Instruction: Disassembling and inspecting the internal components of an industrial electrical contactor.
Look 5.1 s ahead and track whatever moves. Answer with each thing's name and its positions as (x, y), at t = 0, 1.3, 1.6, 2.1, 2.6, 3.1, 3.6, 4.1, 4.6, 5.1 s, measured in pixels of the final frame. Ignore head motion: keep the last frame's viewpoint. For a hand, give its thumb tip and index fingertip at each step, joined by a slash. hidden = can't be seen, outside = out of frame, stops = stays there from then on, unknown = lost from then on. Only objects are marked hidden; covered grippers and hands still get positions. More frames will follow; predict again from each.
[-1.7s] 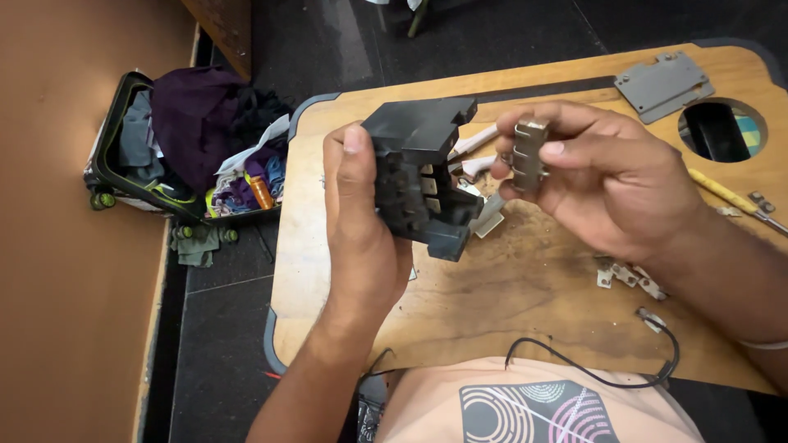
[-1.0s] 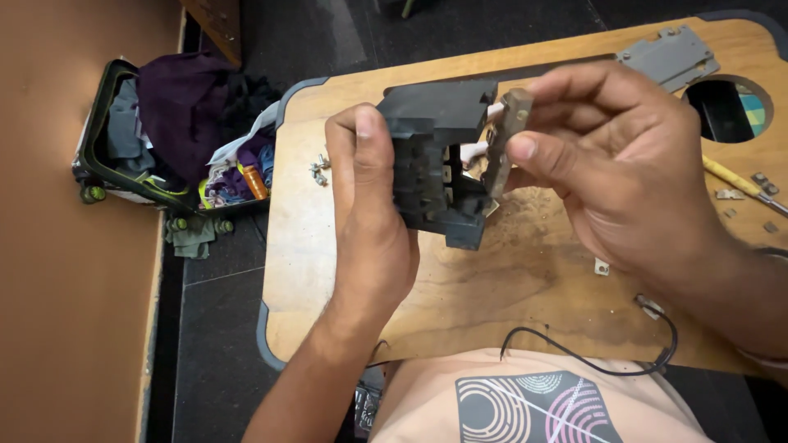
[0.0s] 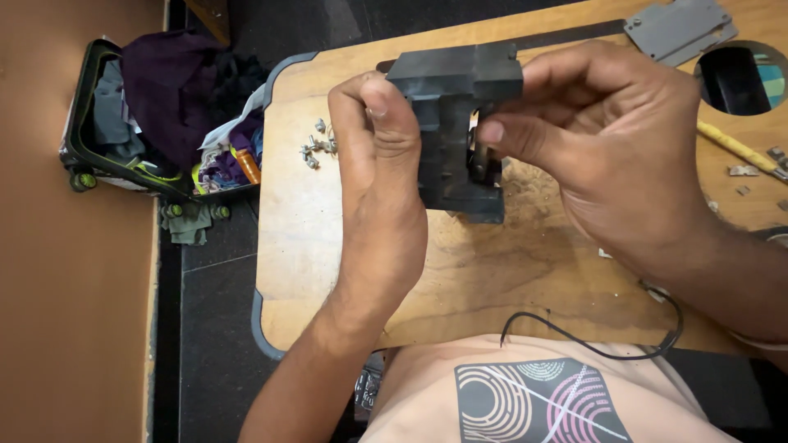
black contactor housing: (453, 129) (467, 133) (464, 132) (472, 133) (472, 134) (471, 135) (478, 135) (469, 136) (473, 139) (471, 143)
laminated metal core: (483, 148) (485, 154) (486, 154) (489, 154) (489, 161) (490, 159) (491, 161) (494, 155) (502, 160) (503, 161)
left hand: (379, 103)/(410, 99) (397, 106)/(421, 117) (395, 108)/(420, 122) (402, 104)/(424, 124) (404, 103)/(427, 107) (403, 100)/(425, 113) (410, 104)/(432, 110) (388, 103)/(432, 108) (393, 101)/(427, 126) (387, 115)/(428, 128)
right hand: (491, 127)/(501, 89) (492, 131)/(529, 125) (497, 131)/(534, 125) (499, 129)/(540, 123) (494, 134)/(541, 131) (500, 136)/(558, 134) (504, 140)/(570, 135) (513, 138)/(582, 127) (520, 139)/(588, 130) (521, 142)/(593, 131)

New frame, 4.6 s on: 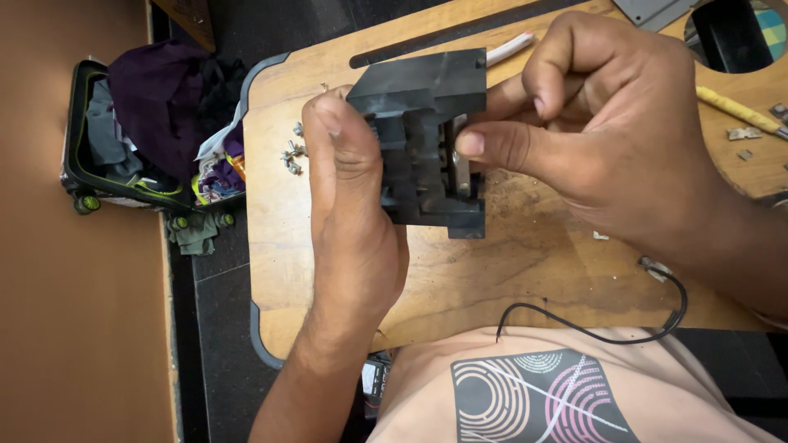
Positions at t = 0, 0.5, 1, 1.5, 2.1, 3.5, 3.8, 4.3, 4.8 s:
black contactor housing: (424, 140) (425, 143) (429, 147) (429, 149) (435, 148) (443, 143) (442, 144) (438, 144) (410, 149)
laminated metal core: (462, 156) (464, 158) (468, 146) (464, 149) (458, 150) (467, 163) (461, 164) (451, 166) (440, 168)
left hand: (323, 113)/(379, 129) (323, 127)/(382, 130) (341, 92)/(411, 95) (343, 97)/(402, 94) (352, 106)/(383, 87) (371, 114)/(372, 83) (368, 125)/(376, 85) (351, 130)/(383, 97) (302, 142)/(372, 106)
right hand: (479, 131)/(547, 116) (481, 134)/(553, 115) (490, 113)/(529, 97) (480, 124)/(483, 98) (470, 138)/(460, 108) (472, 133)/(502, 125) (469, 139)/(504, 129) (470, 141)/(520, 138) (465, 196)/(501, 166)

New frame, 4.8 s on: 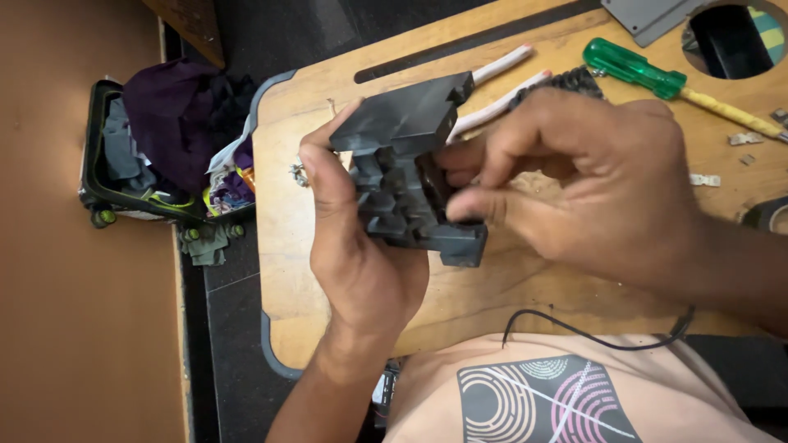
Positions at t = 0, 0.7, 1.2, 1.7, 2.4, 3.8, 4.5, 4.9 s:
black contactor housing: (409, 166) (423, 188) (421, 194) (437, 194) (458, 123) (498, 264) (494, 263) (489, 275)
laminated metal core: (437, 185) hidden hidden (440, 211) hidden (492, 269) (484, 266) (489, 276)
left hand: (306, 161)/(372, 126) (308, 168)/(386, 128) (331, 164)/(378, 138) (364, 145)/(434, 141) (453, 212)/(338, 150) (483, 350)/(423, 231) (475, 327)/(410, 240) (488, 336)/(457, 294)
right hand: (462, 211)/(496, 183) (447, 230)/(495, 165) (459, 222)/(525, 160) (454, 211)/(415, 113) (479, 146)/(480, 87) (535, 234)/(514, 230) (525, 236)/(510, 219) (519, 257)/(507, 229)

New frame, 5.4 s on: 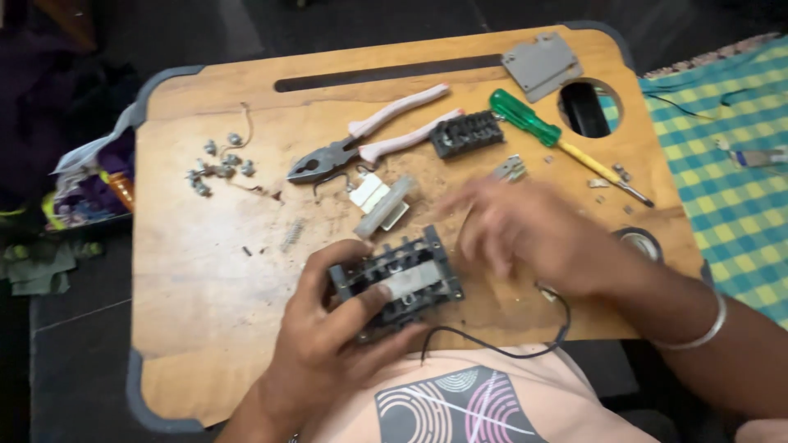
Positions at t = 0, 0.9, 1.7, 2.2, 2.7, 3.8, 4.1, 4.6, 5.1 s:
black contactor housing: (396, 285) (131, 232) (105, 230) (133, 232) (418, 287) (415, 269) (435, 284) (464, 374) (464, 400)
laminated metal core: (406, 282) (129, 242) (103, 229) (138, 232) (418, 288) (419, 270) (433, 283) (463, 373) (461, 396)
small metal coil spring: (292, 235) (292, 235) (292, 235) (364, 207) (448, 174) (462, 190) (437, 243) (462, 281) (464, 305)
left hand: (418, 336)/(383, 294) (210, 272)/(113, 272) (183, 258)/(94, 264) (209, 269)/(121, 260) (422, 349)/(386, 316) (429, 330)/(398, 288) (438, 339)/(412, 298) (456, 421)/(430, 388) (423, 320)/(416, 294)
right hand: (494, 198)/(462, 202) (551, 212)/(550, 205) (379, 244)/(354, 224) (306, 237)/(294, 226) (457, 189)/(455, 164) (477, 203)/(463, 186) (462, 245)/(443, 227) (477, 298)/(462, 271) (479, 319)/(464, 297)

